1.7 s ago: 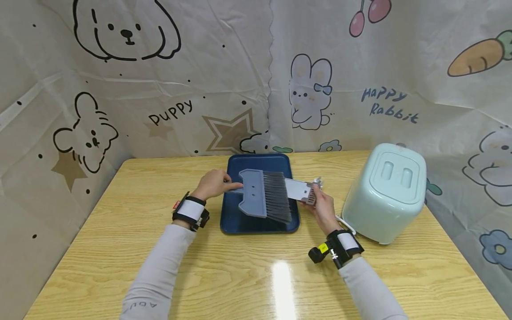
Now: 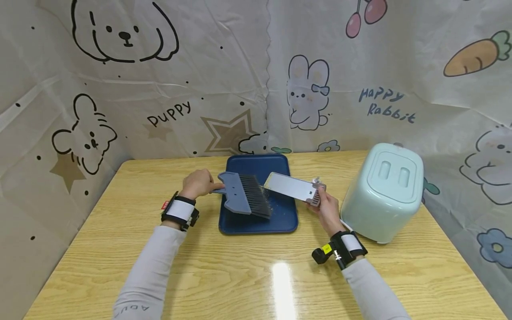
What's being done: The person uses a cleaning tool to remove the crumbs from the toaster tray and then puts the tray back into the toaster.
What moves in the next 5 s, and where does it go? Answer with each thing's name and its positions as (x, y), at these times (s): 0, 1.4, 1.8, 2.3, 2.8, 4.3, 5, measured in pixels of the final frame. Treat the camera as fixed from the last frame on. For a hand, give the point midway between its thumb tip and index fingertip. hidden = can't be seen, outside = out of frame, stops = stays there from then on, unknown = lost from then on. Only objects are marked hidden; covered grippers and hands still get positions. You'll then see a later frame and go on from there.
blue-gray hand brush: (239, 194) (271, 200) (262, 194) (253, 190) (250, 191) (263, 203) (248, 198)
silver toaster crumb tray: (292, 188) (307, 192) (296, 189) stops
left hand: (213, 188) (242, 188) (234, 186) (226, 185) (223, 188) (234, 190) (221, 189)

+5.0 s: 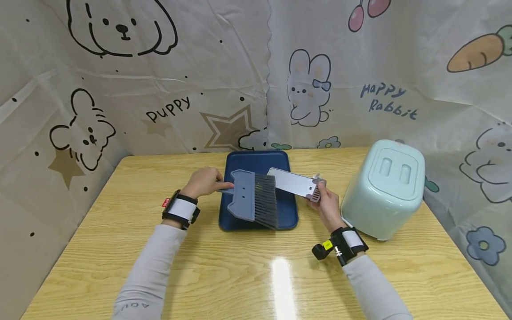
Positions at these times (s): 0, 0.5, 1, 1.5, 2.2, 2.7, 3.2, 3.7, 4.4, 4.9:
blue-gray hand brush: (247, 196) (242, 191) (242, 186) (268, 196) (277, 197) (266, 191) (257, 188) (251, 187) (246, 187) (243, 187)
silver toaster crumb tray: (294, 183) (295, 183) (296, 183) (306, 187) (312, 189) (300, 186) (295, 185) stops
left hand: (221, 186) (217, 184) (215, 181) (237, 187) (246, 188) (237, 185) (230, 184) (223, 184) (220, 183) (216, 185)

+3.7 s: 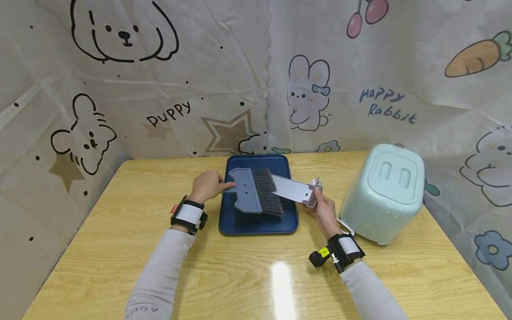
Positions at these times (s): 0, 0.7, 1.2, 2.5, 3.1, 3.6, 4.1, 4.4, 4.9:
blue-gray hand brush: (250, 190) (246, 190) (243, 191) (246, 192) (242, 197) (239, 191) (244, 202) (240, 201) (246, 191)
left hand: (223, 187) (220, 187) (216, 188) (217, 190) (215, 196) (211, 190) (216, 197) (212, 197) (216, 192)

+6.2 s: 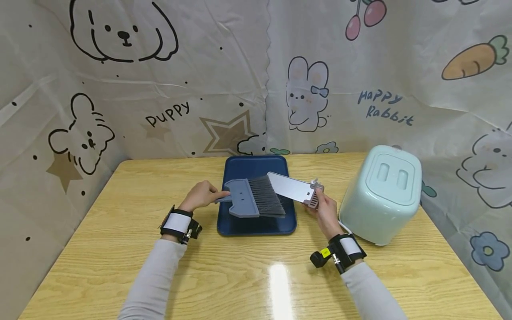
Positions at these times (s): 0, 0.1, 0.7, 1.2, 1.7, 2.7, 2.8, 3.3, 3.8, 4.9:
blue-gray hand brush: (248, 198) (245, 199) (236, 204) (227, 192) (175, 196) (177, 201) stops
silver toaster crumb tray: (293, 188) (293, 188) (291, 189) (296, 193) (295, 198) (296, 197) (296, 197) (291, 198) (274, 197) (277, 188)
left hand: (218, 197) (216, 197) (207, 200) (195, 200) (159, 212) (169, 224) (170, 225) (185, 200) (268, 210) (264, 203)
right hand: (308, 188) (308, 188) (309, 188) (313, 192) (315, 198) (315, 198) (315, 197) (310, 198) (290, 203) (267, 212)

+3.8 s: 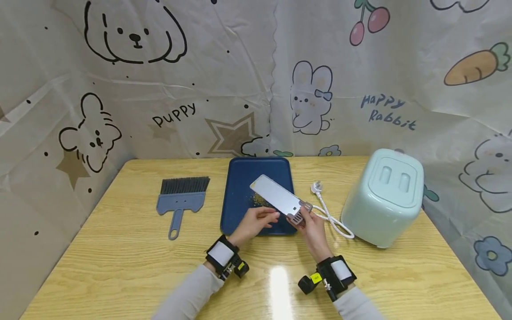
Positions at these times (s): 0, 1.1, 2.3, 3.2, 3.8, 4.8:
silver toaster crumb tray: (278, 197) (280, 189) (307, 233) (335, 251) (339, 258) (346, 255)
left hand: (271, 210) (267, 204) (282, 235) (305, 251) (311, 257) (322, 255)
right hand: (293, 204) (270, 212) (381, 234) (400, 194) (402, 197) (398, 196)

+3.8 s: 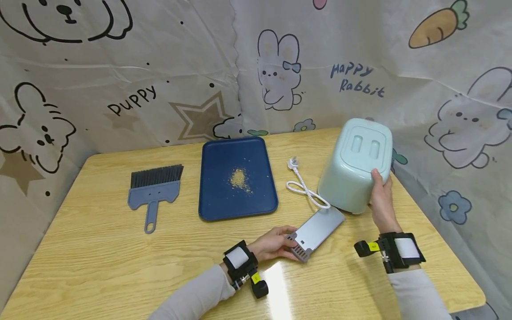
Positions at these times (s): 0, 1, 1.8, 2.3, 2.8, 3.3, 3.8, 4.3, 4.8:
silver toaster crumb tray: (317, 232) (323, 228) (327, 227) (330, 224) (333, 221) (334, 217) stops
left hand: (291, 235) (301, 231) (307, 231) (313, 223) (321, 222) (324, 218) (324, 215) (321, 209) (313, 197)

